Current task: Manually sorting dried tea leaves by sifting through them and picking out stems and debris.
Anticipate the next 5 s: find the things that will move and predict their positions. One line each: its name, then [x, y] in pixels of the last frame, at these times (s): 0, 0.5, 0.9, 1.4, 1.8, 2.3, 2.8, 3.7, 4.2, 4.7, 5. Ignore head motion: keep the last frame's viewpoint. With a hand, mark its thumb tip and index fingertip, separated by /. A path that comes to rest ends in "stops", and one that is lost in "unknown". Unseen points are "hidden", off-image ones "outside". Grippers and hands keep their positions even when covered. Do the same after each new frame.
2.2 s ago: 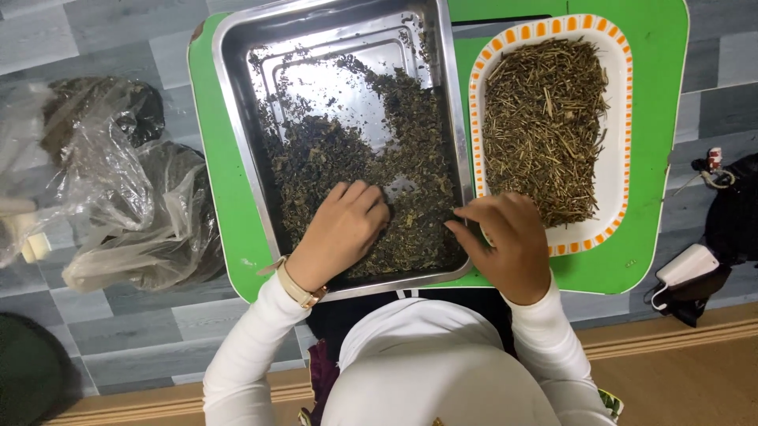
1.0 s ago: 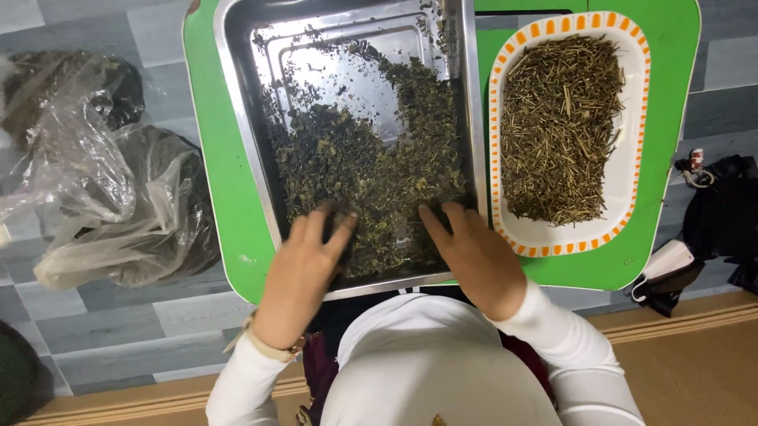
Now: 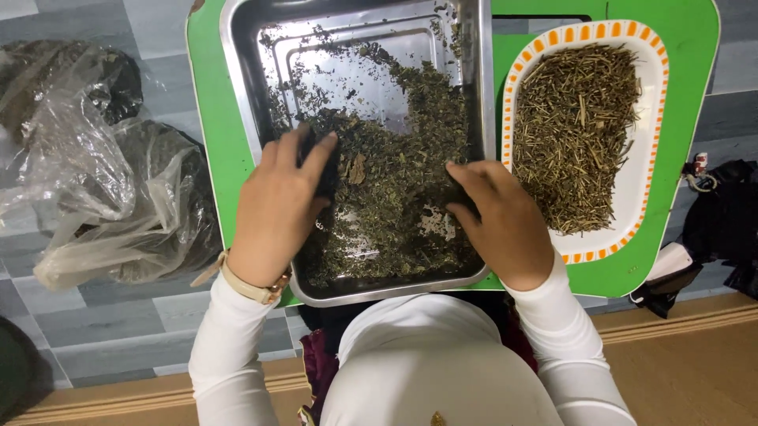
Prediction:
left hand: [322, 202]/[331, 137] [382, 222]/[396, 174] [363, 218]/[369, 191] [383, 230]/[386, 218] [383, 218]/[380, 209] [376, 202]/[367, 204] [333, 187]/[336, 184] [343, 189]/[345, 186] [366, 194]/[360, 191] [363, 192]/[361, 192] [365, 192]/[359, 200]
right hand: [450, 208]/[445, 168] [425, 206]/[405, 175] [449, 212]/[440, 192] [407, 249]/[401, 238] [417, 196]/[410, 194] [433, 191]/[428, 185] [449, 188]/[446, 189] [412, 192]/[407, 191] [417, 203]/[420, 205] [447, 198]/[443, 189] [438, 193]/[437, 192]

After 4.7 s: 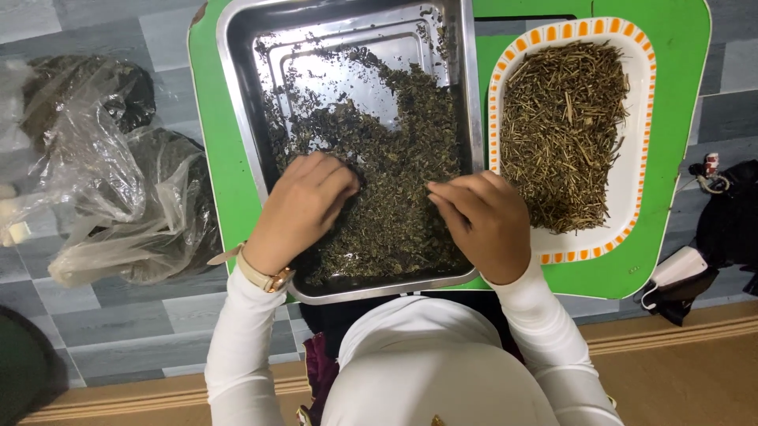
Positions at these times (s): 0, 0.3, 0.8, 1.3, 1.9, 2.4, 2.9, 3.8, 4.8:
pile of dried tea leaves: [381, 183] [383, 183] [373, 183] [374, 184] [374, 184] [366, 177] [357, 181] [359, 189] [365, 210]
left hand: [353, 189]/[350, 189] [353, 188]/[348, 196] [318, 164]/[313, 164] [255, 132]/[249, 132] [163, 26]/[164, 21] [170, 17]/[178, 18] [172, 18]/[184, 17] [177, 23]/[188, 24] [163, 21]/[173, 20]
right hand: [434, 194]/[429, 185] [426, 190]/[425, 189] [412, 178]/[412, 179] [482, 181]/[482, 177] [497, 194]/[502, 172] [342, 259]/[319, 208] [400, 191]/[378, 185] [400, 241]/[376, 204] [358, 177]/[355, 163]

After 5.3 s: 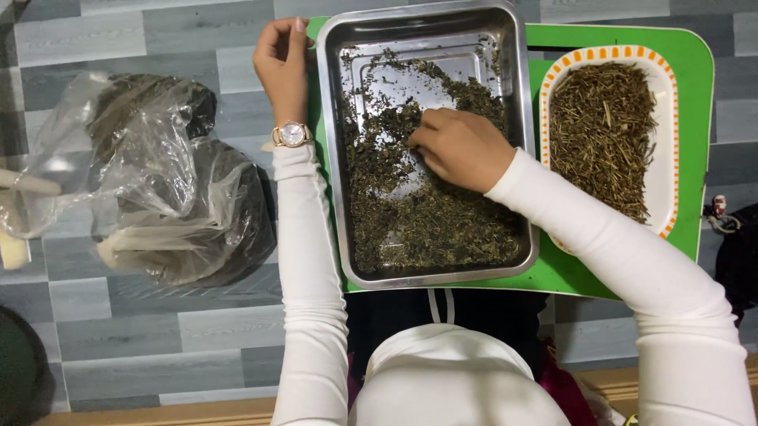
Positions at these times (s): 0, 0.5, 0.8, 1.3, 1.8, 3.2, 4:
pile of dried tea leaves: [426, 192] [421, 208] [420, 196] [437, 189] stops
left hand: [301, 23]/[306, 26] [300, 26]/[304, 27] [303, 28]/[304, 29] [308, 30]/[308, 29] [309, 32]/[309, 35] [309, 35]/[308, 49] [307, 35]/[306, 41]
right hand: [423, 151]/[415, 139] [374, 169]/[371, 163] [413, 163]/[411, 157] [471, 173]/[474, 170] [467, 174]/[486, 175] [463, 198]/[465, 184] [494, 188]/[506, 184]

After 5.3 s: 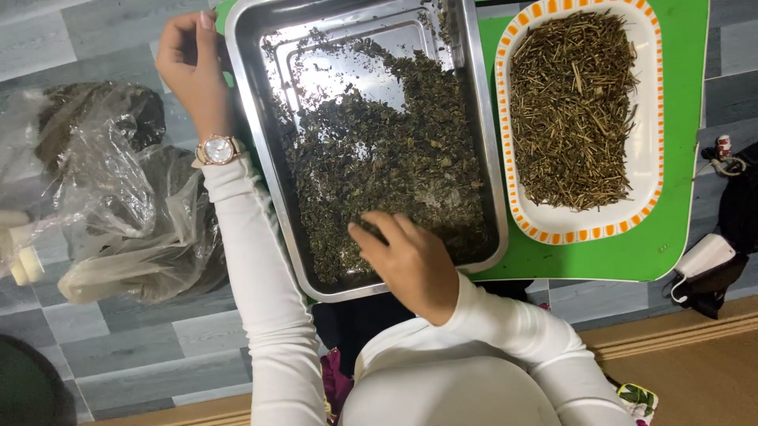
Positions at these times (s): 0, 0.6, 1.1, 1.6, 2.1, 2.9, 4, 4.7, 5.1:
pile of dried tea leaves: [388, 172] [384, 175] [385, 179] [372, 188] [382, 176] [380, 178] [378, 184] [381, 161] [378, 181]
right hand: [365, 242]/[354, 224] [442, 258]/[444, 206] [414, 250]/[402, 211] [381, 206]/[366, 177] [359, 238]/[337, 225] [452, 158]/[438, 128] [409, 172]/[390, 152] [366, 217]/[352, 215] [424, 186]/[413, 176]

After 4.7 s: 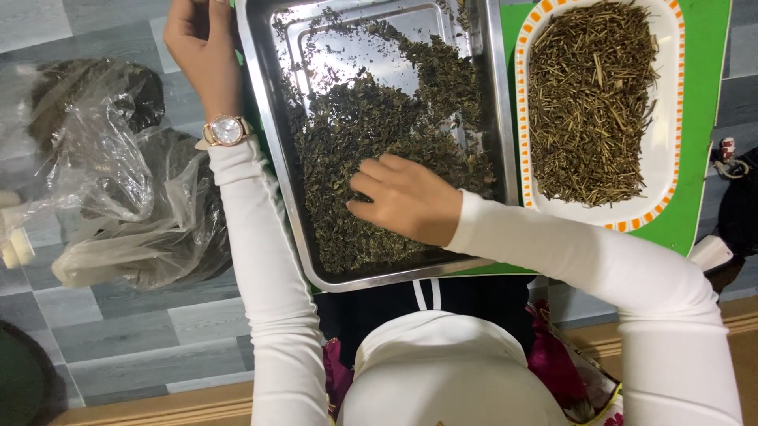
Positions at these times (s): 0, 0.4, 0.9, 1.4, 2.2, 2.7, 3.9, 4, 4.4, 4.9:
pile of dried tea leaves: [391, 149] [386, 170] [391, 168] [392, 168] [386, 172] [387, 170] [390, 174] stops
right hand: [373, 206]/[360, 203] [433, 177]/[422, 166] [433, 203]/[427, 200] [449, 212]/[434, 201] [439, 205]/[427, 199] [443, 202]/[431, 194] [457, 184]/[439, 164] [456, 168]/[438, 148] [473, 80]/[441, 64] [443, 114]/[424, 78]

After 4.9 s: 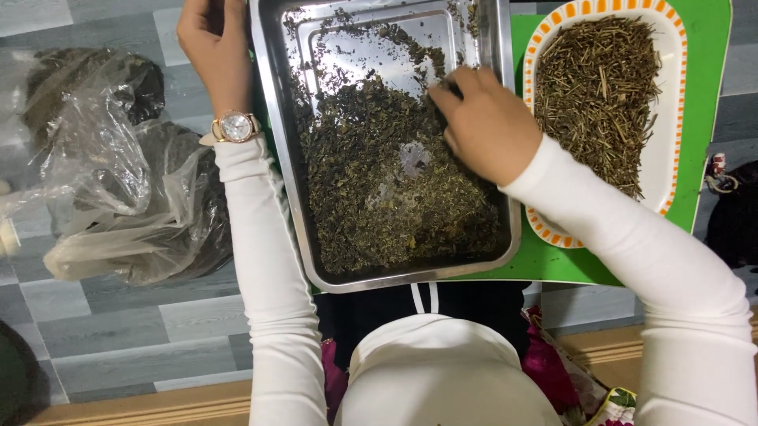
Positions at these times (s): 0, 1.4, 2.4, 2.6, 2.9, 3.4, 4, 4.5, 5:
pile of dried tea leaves: [396, 178] [397, 187] [392, 202] [392, 207] stops
right hand: [451, 119]/[434, 83] [460, 90]/[447, 59] [377, 211]/[353, 197] [409, 204]/[376, 200] [450, 185]/[429, 176] [459, 151]/[449, 145] [446, 155]/[439, 150] [427, 182]/[419, 175] [441, 176]/[418, 166]

